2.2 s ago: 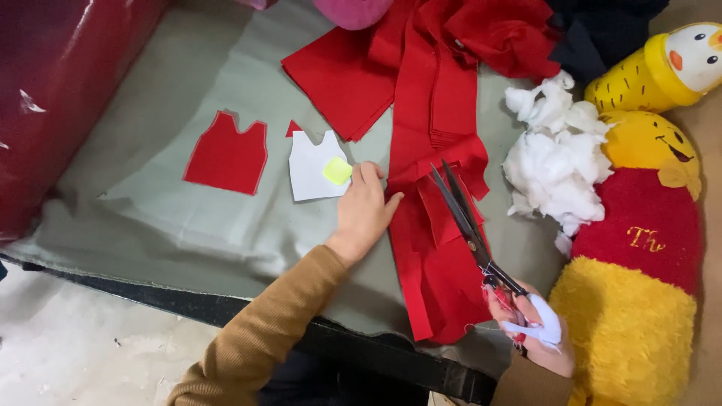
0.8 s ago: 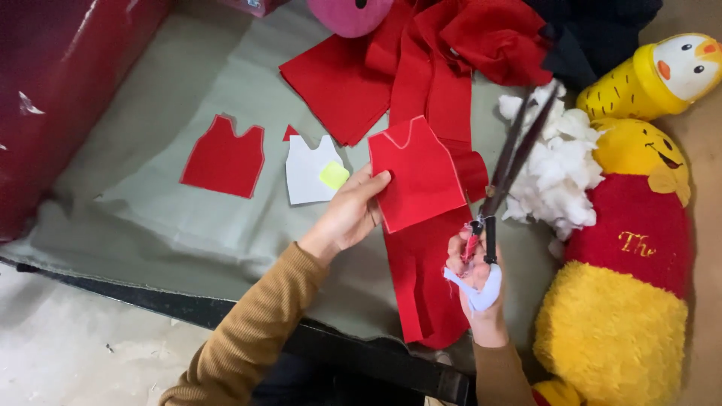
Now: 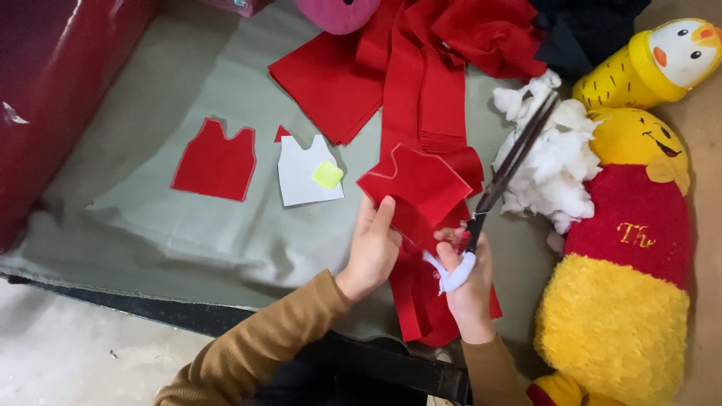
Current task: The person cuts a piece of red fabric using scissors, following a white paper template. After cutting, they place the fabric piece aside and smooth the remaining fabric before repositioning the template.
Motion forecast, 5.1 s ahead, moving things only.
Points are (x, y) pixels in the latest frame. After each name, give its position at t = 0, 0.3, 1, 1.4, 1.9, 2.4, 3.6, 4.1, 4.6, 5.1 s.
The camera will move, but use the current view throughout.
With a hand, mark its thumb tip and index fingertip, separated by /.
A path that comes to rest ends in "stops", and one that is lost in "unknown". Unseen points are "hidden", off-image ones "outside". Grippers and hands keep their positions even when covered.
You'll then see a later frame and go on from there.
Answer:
large black tailor scissors: (482, 211) (472, 207) (482, 224) (460, 222) (503, 210) (484, 210) (431, 249) (430, 250) stops
red vest-shaped fabric piece: (415, 194) (416, 196) (389, 225) (391, 259) (440, 206) (419, 201) (380, 159) (379, 165) (370, 174) (369, 176)
left hand: (386, 198)/(389, 174) (391, 201)/(391, 176) (408, 212)/(401, 198) (409, 258)/(413, 232) (456, 254)/(422, 242) (429, 208)/(423, 211) (407, 200)/(397, 183) (407, 200)/(398, 185) stops
right hand: (440, 243)/(457, 234) (430, 245)/(446, 235) (474, 270)/(468, 245) (434, 269)/(442, 254) (459, 248)/(466, 243) (471, 247)/(457, 238) (436, 310)/(418, 285) (436, 310)/(414, 284) (432, 309)/(409, 280) (432, 309)/(409, 279)

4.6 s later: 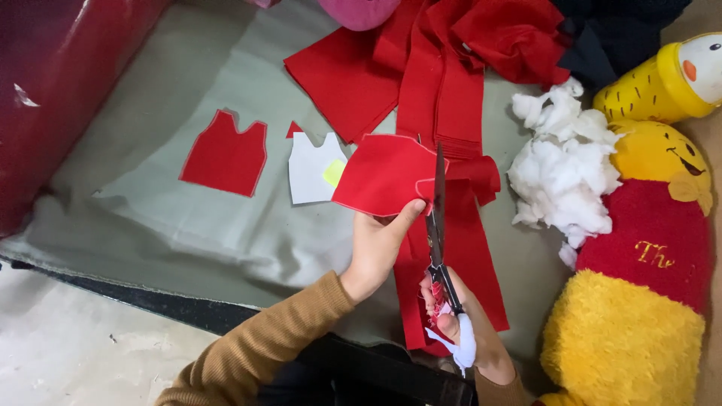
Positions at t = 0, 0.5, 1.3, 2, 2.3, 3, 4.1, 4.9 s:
red vest-shaped fabric piece: (387, 175) (386, 177) (391, 175) (396, 163) (398, 160) (391, 172) stops
right hand: (441, 317)/(417, 285) (442, 317)/(417, 284) (444, 317)/(426, 290) (452, 318)/(433, 289) (452, 319)/(437, 289) (452, 323)/(426, 291) stops

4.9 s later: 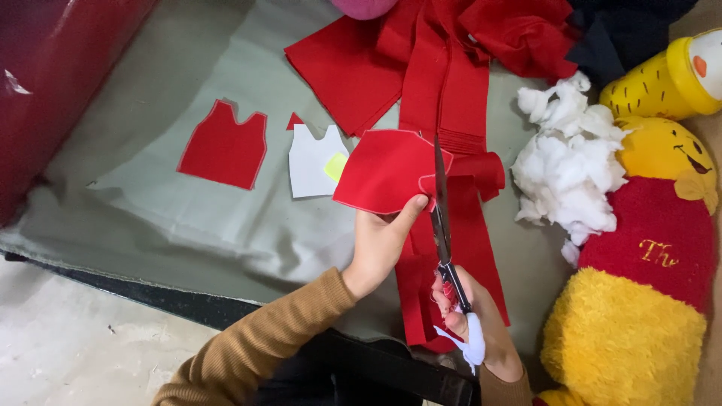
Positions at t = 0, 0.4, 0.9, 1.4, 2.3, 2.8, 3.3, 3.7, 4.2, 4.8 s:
red vest-shaped fabric piece: (391, 171) (394, 168) (400, 150) (401, 154) stops
right hand: (449, 317)/(431, 290) (447, 321)/(437, 286) (452, 321)/(440, 289) (444, 321)/(438, 288) (440, 314)/(450, 301) (445, 316)/(448, 297) (448, 320)/(445, 294) (449, 322)/(449, 296) (445, 318)/(449, 296) (448, 319)/(464, 305)

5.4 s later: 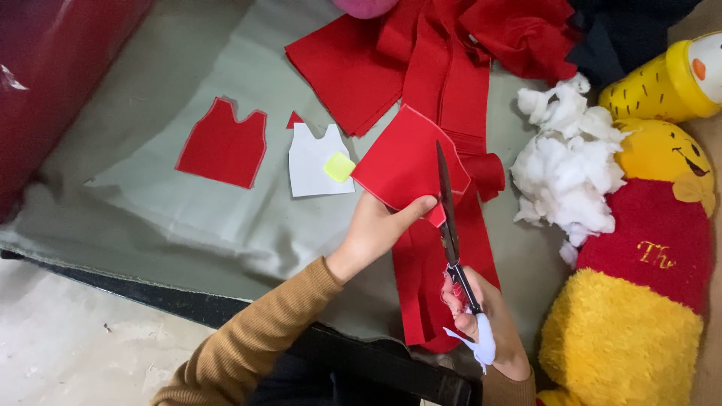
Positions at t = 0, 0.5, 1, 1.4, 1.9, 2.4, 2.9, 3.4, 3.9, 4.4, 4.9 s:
red vest-shaped fabric piece: (411, 162) (410, 164) (432, 164) (410, 181) (411, 186) (413, 186) (410, 185) (410, 185) (413, 192) stops
left hand: (428, 204)/(424, 193) (427, 201)/(424, 188) (388, 164)/(393, 142) (411, 195)/(413, 181) (418, 200)/(412, 192) (418, 199)/(411, 194) (417, 197)/(410, 194) (418, 196)/(414, 187) (426, 201)/(422, 189) stops
right hand: (455, 320)/(441, 287) (454, 318)/(446, 294) (460, 312)/(454, 294) (453, 316)/(456, 300) (455, 319)/(445, 295) (451, 320)/(446, 296) (449, 317)/(451, 299) (451, 317)/(447, 296) (456, 313)/(441, 290) (454, 315)/(444, 291) (450, 313)/(447, 292)

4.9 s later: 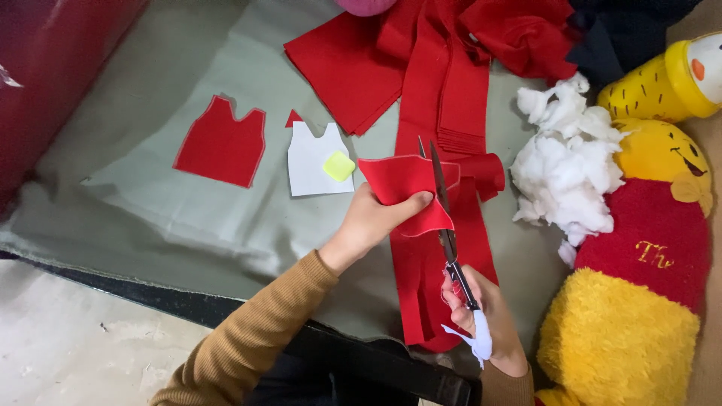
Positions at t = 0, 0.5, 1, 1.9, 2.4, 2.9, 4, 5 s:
red vest-shaped fabric piece: (412, 193) (413, 193) (422, 201) (422, 218) (424, 221) (427, 221) (404, 229) (427, 220)
left hand: (422, 200)/(419, 191) (426, 200)/(423, 186) (417, 193)/(411, 169) (421, 198)/(421, 194) (421, 199)/(421, 198) (423, 198)/(425, 197) (410, 208)/(397, 209) (423, 198)/(421, 195)
right hand: (449, 314)/(445, 292) (453, 310)/(444, 288) (445, 313)/(443, 289) (459, 312)/(431, 289) (463, 314)/(434, 293) (460, 311)/(435, 293) (458, 328)/(438, 300) (460, 309)/(436, 291)

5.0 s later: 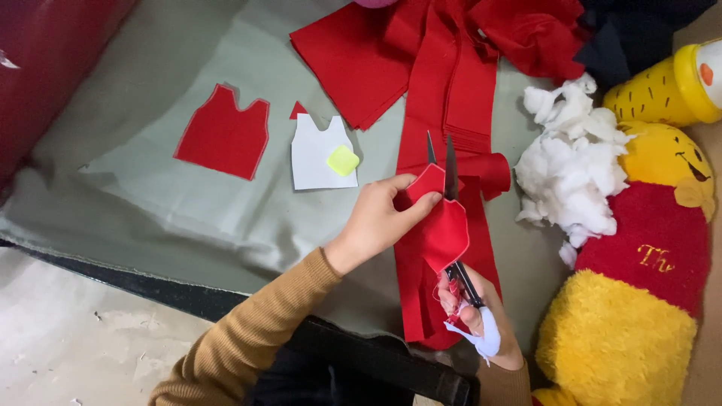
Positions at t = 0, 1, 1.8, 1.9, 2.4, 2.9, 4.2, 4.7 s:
right hand: (467, 312)/(440, 293) (459, 307)/(432, 284) (453, 310)/(433, 290) (453, 309)/(432, 291) (447, 308)/(436, 291) (446, 308)/(440, 295) (447, 313)/(428, 286) (442, 309)/(429, 289)

